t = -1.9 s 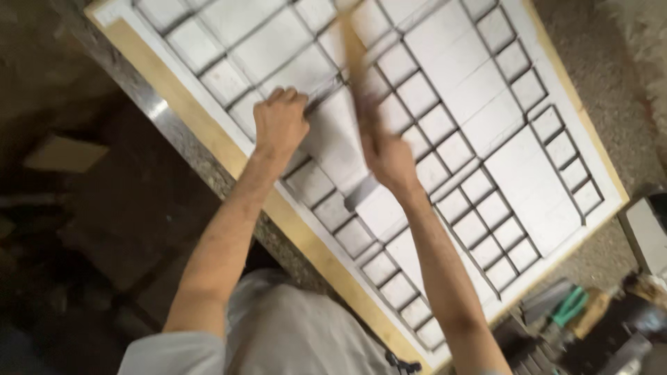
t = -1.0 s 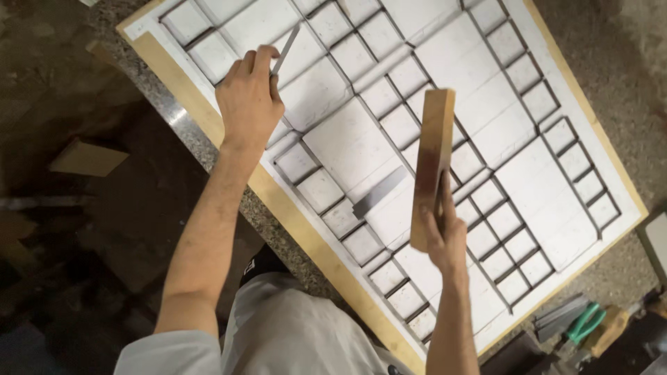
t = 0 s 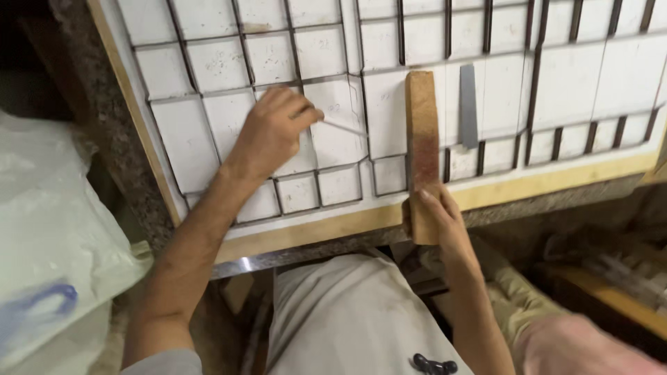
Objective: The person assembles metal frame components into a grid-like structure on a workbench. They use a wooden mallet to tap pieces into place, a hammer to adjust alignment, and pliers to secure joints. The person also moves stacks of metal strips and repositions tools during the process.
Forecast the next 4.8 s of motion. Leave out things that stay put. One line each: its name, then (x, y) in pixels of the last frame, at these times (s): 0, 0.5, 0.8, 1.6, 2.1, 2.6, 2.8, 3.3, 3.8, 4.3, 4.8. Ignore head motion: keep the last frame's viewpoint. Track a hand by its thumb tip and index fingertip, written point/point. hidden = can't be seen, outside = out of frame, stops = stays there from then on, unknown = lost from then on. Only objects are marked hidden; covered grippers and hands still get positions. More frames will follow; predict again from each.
wooden block mallet: (423, 154) (392, 212) (382, 219) (330, 211) (371, 226) (409, 244) (333, 205) (358, 217) (378, 216) (394, 248) (325, 204)
thin steel strip: (337, 125) (304, 128) (308, 130) (303, 131) (309, 132) (304, 131) (299, 127) (297, 131) (296, 126) (307, 128) (298, 126)
left hand: (300, 116)/(319, 115) (291, 102)/(302, 116) (298, 102)/(302, 113) (299, 103)/(291, 110) (306, 100)/(292, 110) (297, 101)/(284, 107) (294, 100)/(281, 106) (292, 93)/(284, 100) (298, 97)/(289, 101) (304, 106)/(286, 106) (295, 107)/(283, 107)
right hand: (425, 193)/(418, 185) (375, 250)/(379, 239) (364, 266)/(384, 247) (346, 266)/(357, 243) (348, 277)/(375, 259) (349, 283)/(371, 271) (333, 269)/(343, 245) (331, 261)/(352, 234) (351, 264)/(384, 243) (335, 272)/(354, 261) (317, 260)/(337, 229)

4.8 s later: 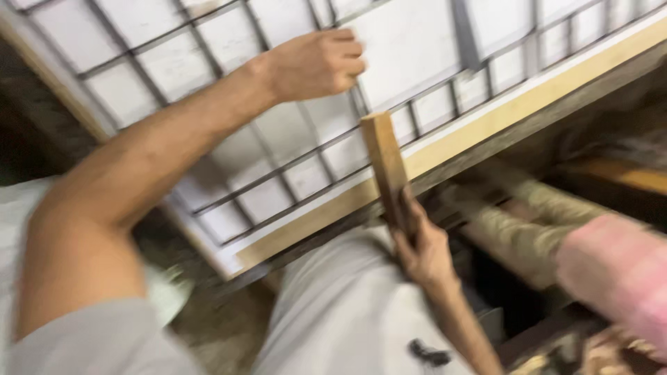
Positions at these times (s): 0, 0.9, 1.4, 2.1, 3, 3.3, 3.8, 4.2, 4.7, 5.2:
wooden block mallet: (389, 175) (384, 167) (430, 141) (458, 71) (372, 116) (359, 95) (338, 83) (358, 49) (350, 51) (395, 74)
thin steel strip: (354, 94) (360, 90) (365, 80) stops
left hand: (343, 74)/(331, 76) (343, 71)/(331, 76) (335, 32)/(347, 35) (307, 159)/(299, 144) (257, 177)/(235, 179) (256, 181)/(237, 181) (259, 184)/(240, 182) (255, 180)/(237, 178) (260, 186)/(244, 182) (265, 185)/(250, 184)
right hand: (394, 235)/(408, 198) (402, 228)/(419, 189) (432, 218)/(457, 177) (494, 138)/(507, 82) (460, 95)/(447, 90) (455, 86)/(432, 69) (438, 82)/(404, 69) (465, 53)/(442, 24) (450, 63)/(414, 44) (469, 55)/(448, 49)

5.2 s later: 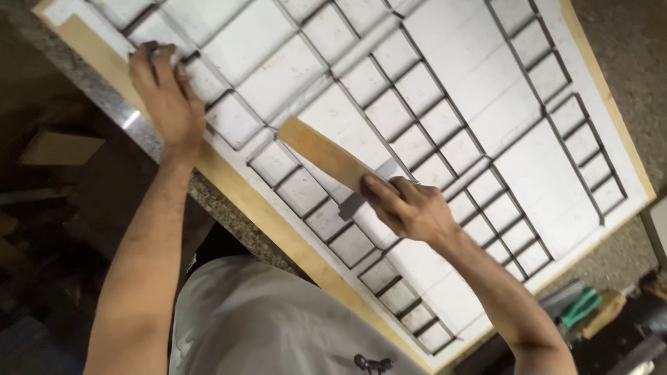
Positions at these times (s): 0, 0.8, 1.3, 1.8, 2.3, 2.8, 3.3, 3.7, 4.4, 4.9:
wooden block mallet: (336, 161) (395, 149) (388, 213) (393, 222) stops
green-handled pliers: (576, 310) (576, 310) (576, 310) (642, 328) (599, 275) (388, 42) (377, 34) (392, 43) (366, 26) (365, 27)
left hand: (180, 68)/(174, 49) (180, 79)/(174, 59) (230, 62)/(229, 38) (212, 88)/(206, 66) (172, 64)/(166, 46) (169, 39)/(171, 30) (174, 40)/(174, 27) stops
right hand: (371, 195)/(365, 167) (400, 202)/(422, 160) (404, 261)/(419, 234) (635, 349)/(654, 352) (626, 276)/(606, 267) (424, 1)/(391, 14) outside outside outside outside

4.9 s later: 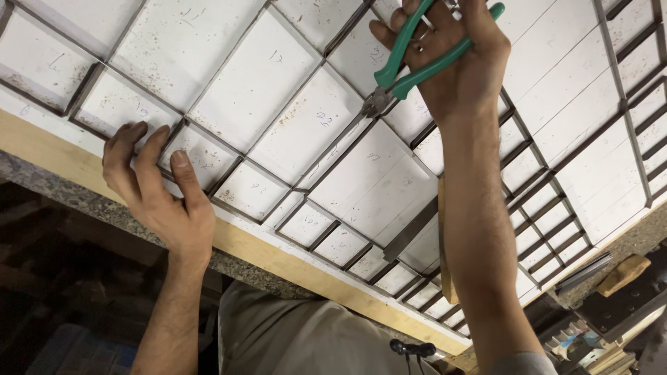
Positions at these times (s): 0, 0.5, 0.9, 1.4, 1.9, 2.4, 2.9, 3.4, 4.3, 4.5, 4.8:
wooden block mallet: (444, 242) (444, 242) (444, 242) (444, 242) (444, 242) (444, 242) (444, 242) (444, 242) (444, 242) (429, 205) (426, 200)
green-handled pliers: (419, 60) (405, 62) (407, 70) (415, 66) (413, 67) (404, 65) (399, 59) (404, 85) (583, 80) stops
left hand: (178, 152)/(164, 131) (179, 153)/(165, 134) (177, 154)/(166, 134) (181, 150)/(169, 133) (182, 152)/(169, 133) (182, 154)/(166, 134) (179, 150)/(161, 132) (182, 151)/(165, 131) (171, 151)/(150, 134) (164, 151)/(141, 132) (162, 150)/(139, 130)
right hand: outside outside/(427, 12) outside/(416, 5) (463, 5)/outside (464, 2)/outside outside/(428, 11) outside (467, 34)/(464, 0) (482, 134)/(517, 106) (435, 237)/(478, 205) (440, 257)/(446, 242)

